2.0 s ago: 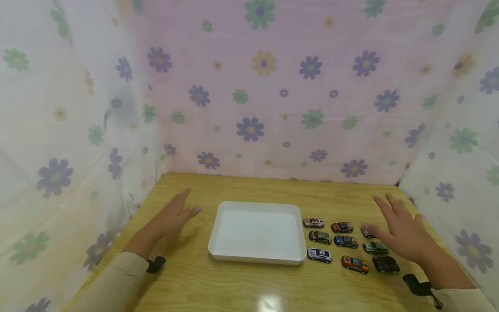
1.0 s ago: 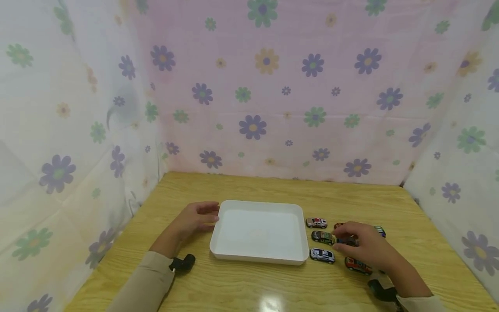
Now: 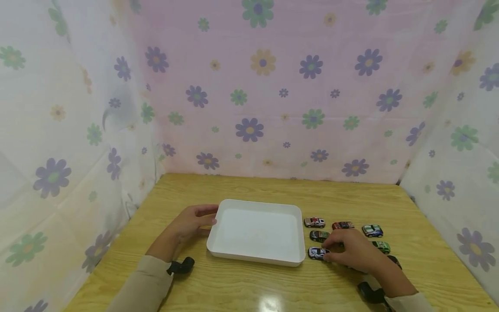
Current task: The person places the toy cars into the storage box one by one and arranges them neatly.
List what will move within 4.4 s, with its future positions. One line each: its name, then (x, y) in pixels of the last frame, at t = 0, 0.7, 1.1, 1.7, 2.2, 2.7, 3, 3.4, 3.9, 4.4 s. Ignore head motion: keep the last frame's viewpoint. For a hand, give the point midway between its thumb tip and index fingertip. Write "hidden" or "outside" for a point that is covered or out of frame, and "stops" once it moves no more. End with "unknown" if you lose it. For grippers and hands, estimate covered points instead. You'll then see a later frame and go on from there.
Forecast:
white and blue toy car: (320, 253) (320, 252) (322, 242) (312, 231) (297, 229) (280, 225) (271, 226) (256, 232) (243, 234) (243, 239)
right hand: (316, 253) (317, 252) (320, 244) (309, 234) (294, 230) (279, 228) (269, 229) (254, 234) (240, 235) (239, 239)

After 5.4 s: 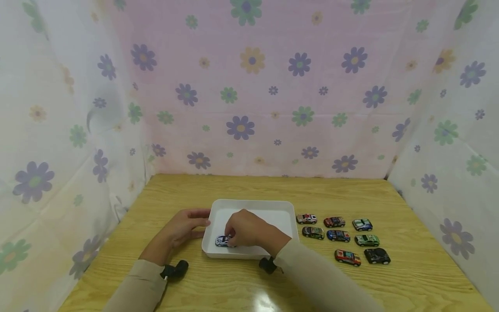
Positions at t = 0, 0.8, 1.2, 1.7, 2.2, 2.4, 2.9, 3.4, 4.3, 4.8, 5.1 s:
right hand: (223, 241) (225, 237) (243, 229) (261, 226) (283, 221) (289, 221) (301, 219) (306, 226) (308, 231) (308, 229) (308, 226)

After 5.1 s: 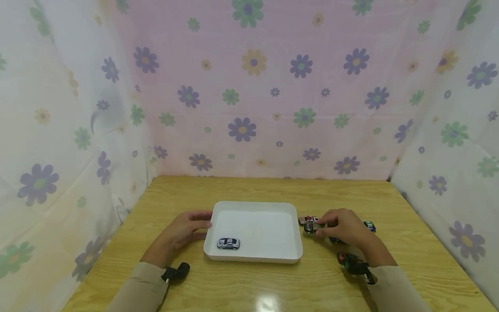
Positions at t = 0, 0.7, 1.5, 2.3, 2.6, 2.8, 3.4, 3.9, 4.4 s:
dark green patterned toy car: (314, 226) (296, 216) (266, 216) (242, 220) (237, 222) (236, 223) (233, 227) stops
right hand: (310, 228) (292, 217) (261, 217) (237, 221) (232, 222) (231, 224) (229, 229) stops

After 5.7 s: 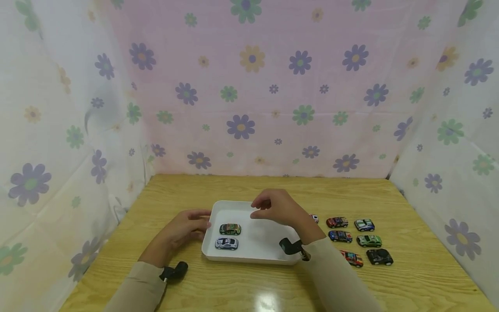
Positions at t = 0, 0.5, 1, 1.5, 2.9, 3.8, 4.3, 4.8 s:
right hand: (246, 213) (267, 212) (284, 209) (294, 211) (306, 219) stops

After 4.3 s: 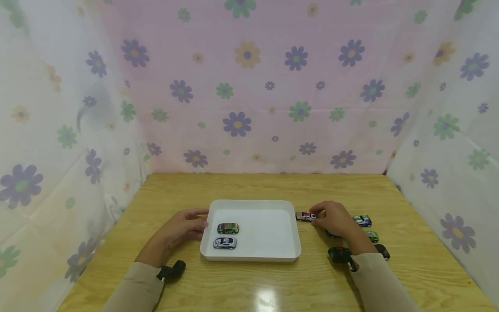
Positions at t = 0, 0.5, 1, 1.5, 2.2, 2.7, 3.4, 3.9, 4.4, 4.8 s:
red and white toy car: (306, 216) (307, 215) (308, 210) (303, 205) (289, 200) (270, 198) (247, 202) (241, 203) (235, 210) (231, 212)
right hand: (305, 216) (306, 216) (308, 211) (303, 208) (289, 203) (272, 199) (247, 204) (240, 206) (234, 211) (230, 215)

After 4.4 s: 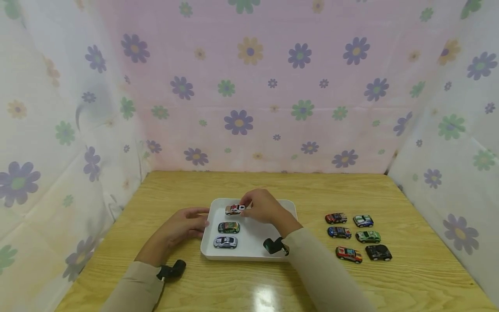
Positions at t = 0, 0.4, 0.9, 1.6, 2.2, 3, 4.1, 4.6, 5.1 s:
right hand: (235, 211) (231, 214) (231, 215) (231, 216) (232, 216) (236, 211) (275, 223) (305, 234) (329, 239)

